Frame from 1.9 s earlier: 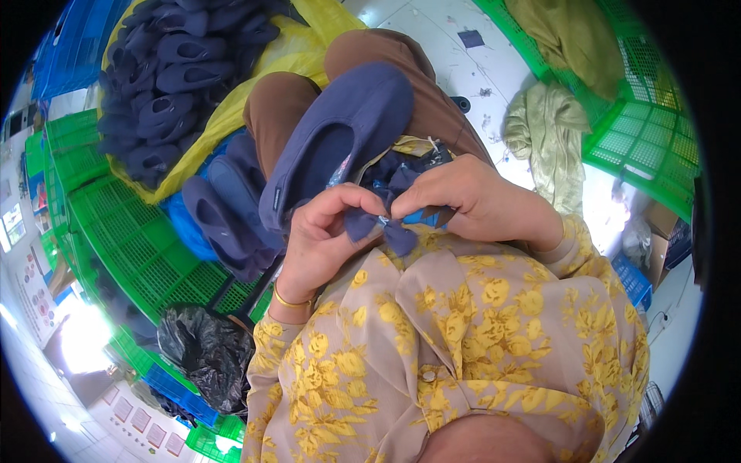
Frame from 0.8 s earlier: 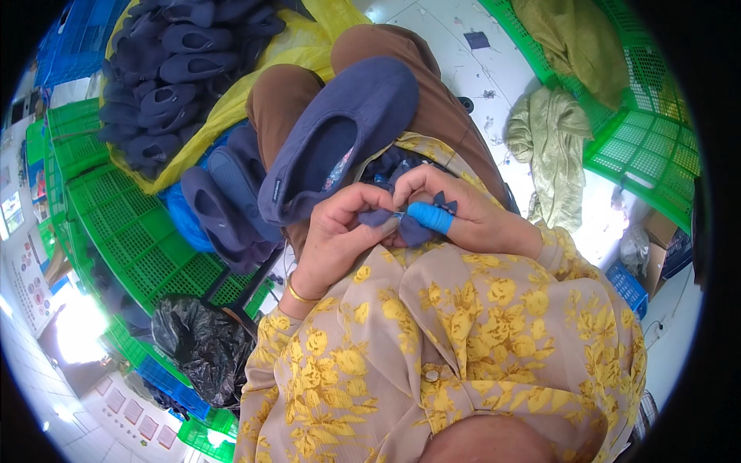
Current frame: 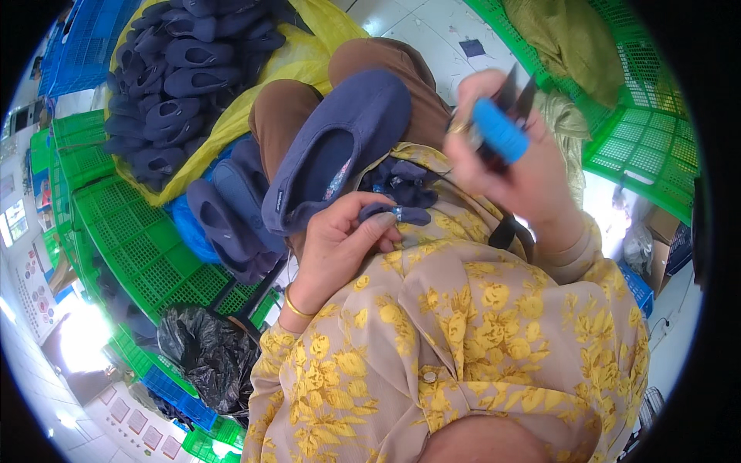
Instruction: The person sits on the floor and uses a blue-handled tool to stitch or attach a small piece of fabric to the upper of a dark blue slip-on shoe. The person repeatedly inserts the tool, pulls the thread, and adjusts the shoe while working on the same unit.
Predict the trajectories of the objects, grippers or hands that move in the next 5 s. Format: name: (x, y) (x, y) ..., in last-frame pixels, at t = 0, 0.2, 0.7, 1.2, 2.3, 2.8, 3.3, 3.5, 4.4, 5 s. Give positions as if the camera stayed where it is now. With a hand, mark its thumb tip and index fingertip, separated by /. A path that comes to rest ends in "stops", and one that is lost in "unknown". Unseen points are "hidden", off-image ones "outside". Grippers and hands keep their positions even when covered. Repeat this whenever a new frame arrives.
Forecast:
dark blue fabric bow: (396, 214) (390, 210) (383, 170) (390, 197) (389, 234) (376, 213) (363, 188) (378, 168) (369, 103) (367, 129)
black thread snips: (505, 125) (609, 45) (491, 130) (435, 181) (441, 207) (636, 56) hidden (513, 113) (419, 106) (416, 126)
sewing needle with thread: (457, 127) (445, 141) (418, 169) (398, 190) (396, 225) hidden hidden hidden hidden hidden
left hand: (387, 217)/(391, 206) (379, 207)/(386, 204) (369, 163)/(374, 176) (394, 206)/(389, 189) (386, 241)/(386, 225) (366, 224)/(367, 210) (358, 199)/(352, 177) (365, 179)/(357, 144) (337, 145)/(347, 131) (344, 147)/(350, 138)
right hand: (483, 111)/(460, 107) (621, 24)/(608, 9) (456, 135)/(453, 117) (406, 200)/(403, 205) (406, 222)/(409, 236) unknown

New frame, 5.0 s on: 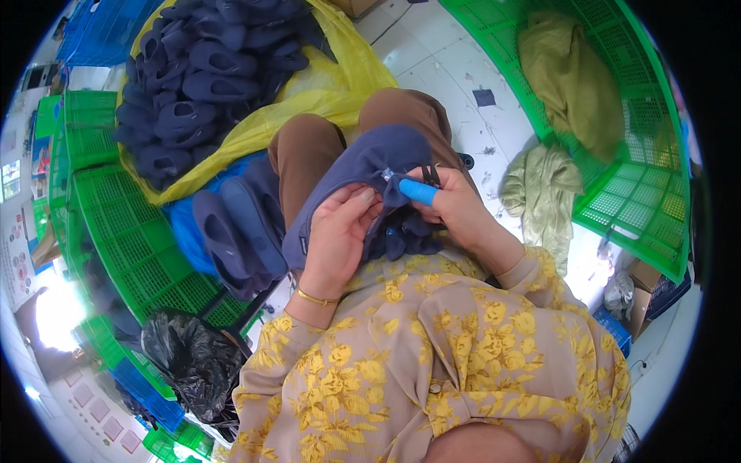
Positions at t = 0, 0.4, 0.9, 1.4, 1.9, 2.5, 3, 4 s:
dark blue slip-on shoe: (345, 183) (345, 185) (348, 181) (362, 178) (366, 179) (365, 181) (360, 184) (361, 187)
dark blue fabric bow: (388, 178) (393, 177) (386, 178) (378, 189) (373, 198) (372, 198) (369, 203) (380, 207)
black thread snips: (432, 183) (434, 183) (429, 189) (425, 200) (433, 209) (419, 211) stops
left hand: (364, 191)/(371, 184) (369, 191)/(379, 184) (372, 184)/(377, 187) (375, 184)/(385, 183) (366, 201)/(376, 183) (368, 204)/(376, 184) (360, 208)/(371, 191) (379, 210)/(391, 198)
right hand: (403, 184)/(399, 188) (408, 178)/(419, 187) (402, 183)/(410, 193) (401, 197)/(402, 202) (411, 225)/(403, 204) (410, 220)/(399, 199) (406, 219)/(395, 198) (405, 220)/(400, 188)

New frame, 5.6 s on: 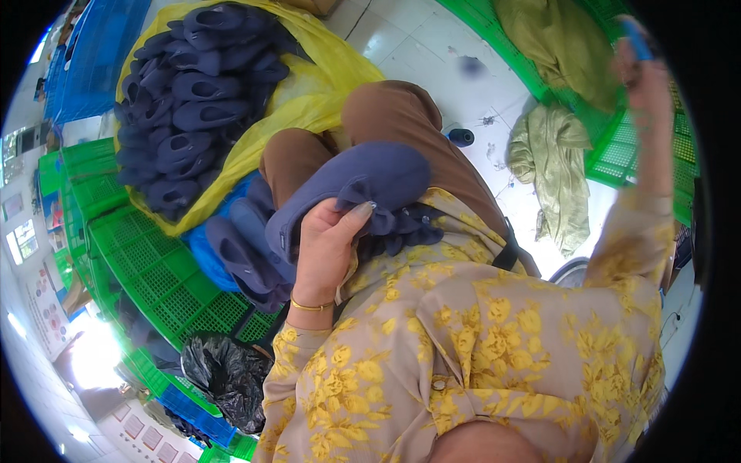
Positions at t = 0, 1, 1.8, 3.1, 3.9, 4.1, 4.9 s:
dark blue fabric bow: (366, 205) (370, 203) (380, 191) (393, 185) (394, 165) (402, 174) hidden
black thread snips: (632, 56) (418, 209) (403, 217) (420, 165) (418, 159) (436, 135) (373, 165)
sewing needle with thread: hidden (381, 199) (388, 196) (397, 181) hidden hidden hidden
left hand: (365, 208)/(373, 197) (365, 203)/(372, 192) (383, 202)/(380, 202) (378, 186)/(393, 173) (382, 178)/(392, 175) stops
right hand: (623, 39)/(620, 40) (422, 209)/(400, 196) (418, 219)/(415, 210) (425, 171)/(393, 170) (406, 175)/(382, 140) (417, 160)/(393, 143) (377, 181)/(357, 174)

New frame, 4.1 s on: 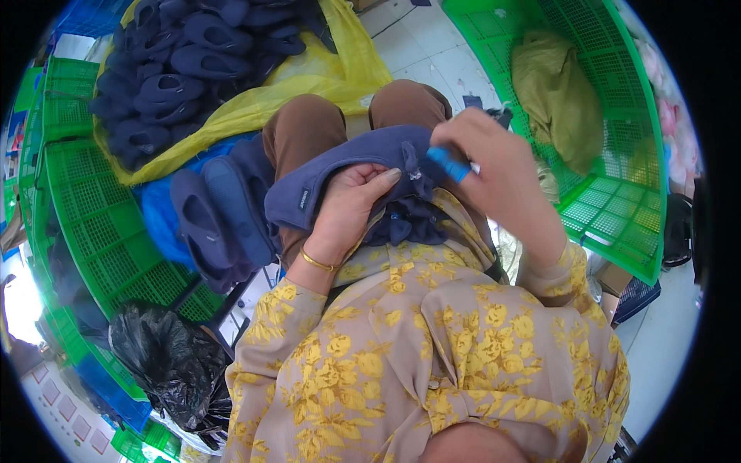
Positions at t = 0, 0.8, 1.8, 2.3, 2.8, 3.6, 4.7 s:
dark blue slip-on shoe: (342, 162) (341, 163) (322, 130) (330, 155) (345, 169) (353, 170) (358, 170)
dark blue fabric bow: (415, 172) hidden (363, 196) (356, 219) (351, 239) (356, 248) (358, 248)
black thread snips: (475, 145) (407, 153) (463, 89) (654, 108) (392, 219) (394, 224) (393, 229)
left hand: (395, 172)/(404, 171) (395, 177)/(402, 168) (340, 204)/(329, 189) (338, 230)/(340, 222) (343, 248)/(338, 231) (346, 253)/(343, 241) (351, 254)/(349, 240)
right hand: (448, 161)/(435, 139) (404, 170)/(390, 156) (427, 100)/(411, 87) (660, 92)/(654, 76) (394, 227)/(369, 221) (405, 230)/(369, 230) (403, 232)/(364, 236)

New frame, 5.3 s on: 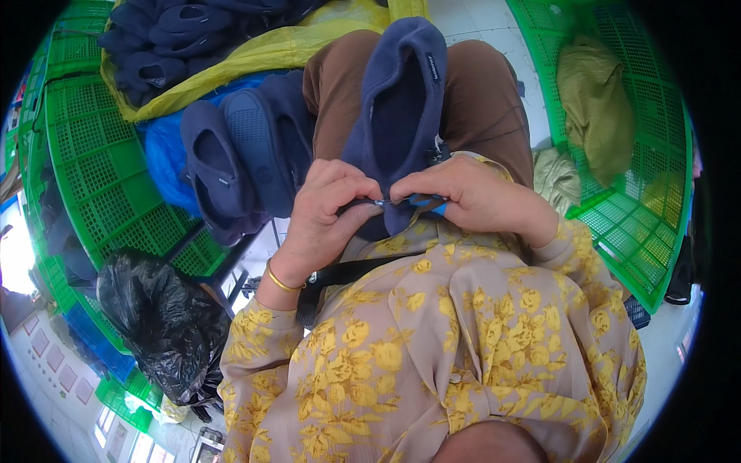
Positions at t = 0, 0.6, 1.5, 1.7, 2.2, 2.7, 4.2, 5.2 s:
dark blue slip-on shoe: (395, 123) (395, 123) (391, 119) (388, 122) (388, 120) (388, 121) (385, 114) (375, 112)
black thread snips: (426, 193) (418, 195) (484, 145) (451, 176) (428, 184) (420, 173) (407, 180) (398, 178)
sewing needle with thread: (388, 201) (387, 200) (437, 158) (405, 172) (393, 180) (389, 181) (382, 184) (375, 179)
left hand: (374, 210)/(374, 197) (374, 210)/(375, 197) (373, 198)/(376, 188) (369, 204)/(377, 195) (367, 205)/(376, 195) (371, 202)/(377, 192) (369, 201)/(373, 192) (363, 199)/(368, 189)
right hand: (438, 200)/(398, 196) (422, 199)/(396, 192) (434, 160)/(429, 147) (426, 185)/(422, 176) (417, 195)/(403, 182) (410, 188)/(398, 179) (417, 188)/(395, 180) (408, 178)/(384, 171)

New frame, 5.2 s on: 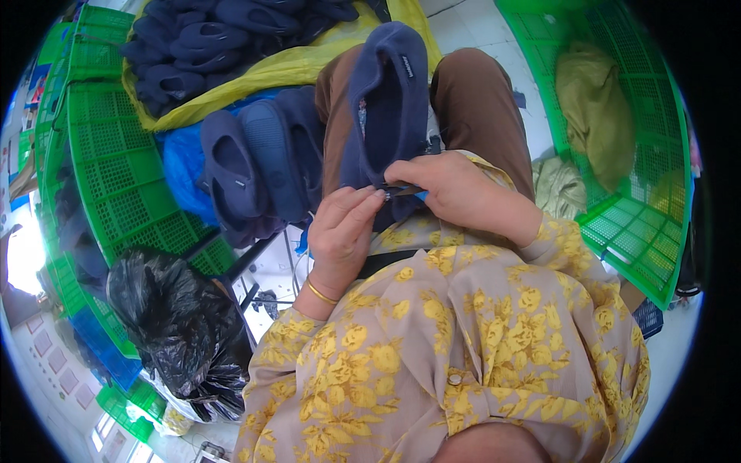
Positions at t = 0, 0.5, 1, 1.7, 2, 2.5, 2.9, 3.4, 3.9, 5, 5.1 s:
black thread snips: (408, 186) (402, 185) (394, 185) (391, 174) (418, 136) (442, 170) (428, 191) (405, 205) (410, 209) (400, 199) (401, 199)
sewing needle with thread: (386, 188) (383, 182) (366, 185) (379, 181) (385, 180) (396, 177) (398, 194) (390, 191) (393, 190) (387, 191) (382, 189)
right hand: (417, 186)/(394, 179) (412, 187)/(396, 172) (401, 185)/(384, 166) (393, 178)/(385, 175) (384, 137)/(377, 130) (425, 176)/(411, 168) (432, 202)/(408, 192) (409, 208)/(407, 198) (420, 219)/(414, 198) (406, 206)/(398, 182) (404, 205)/(394, 180)

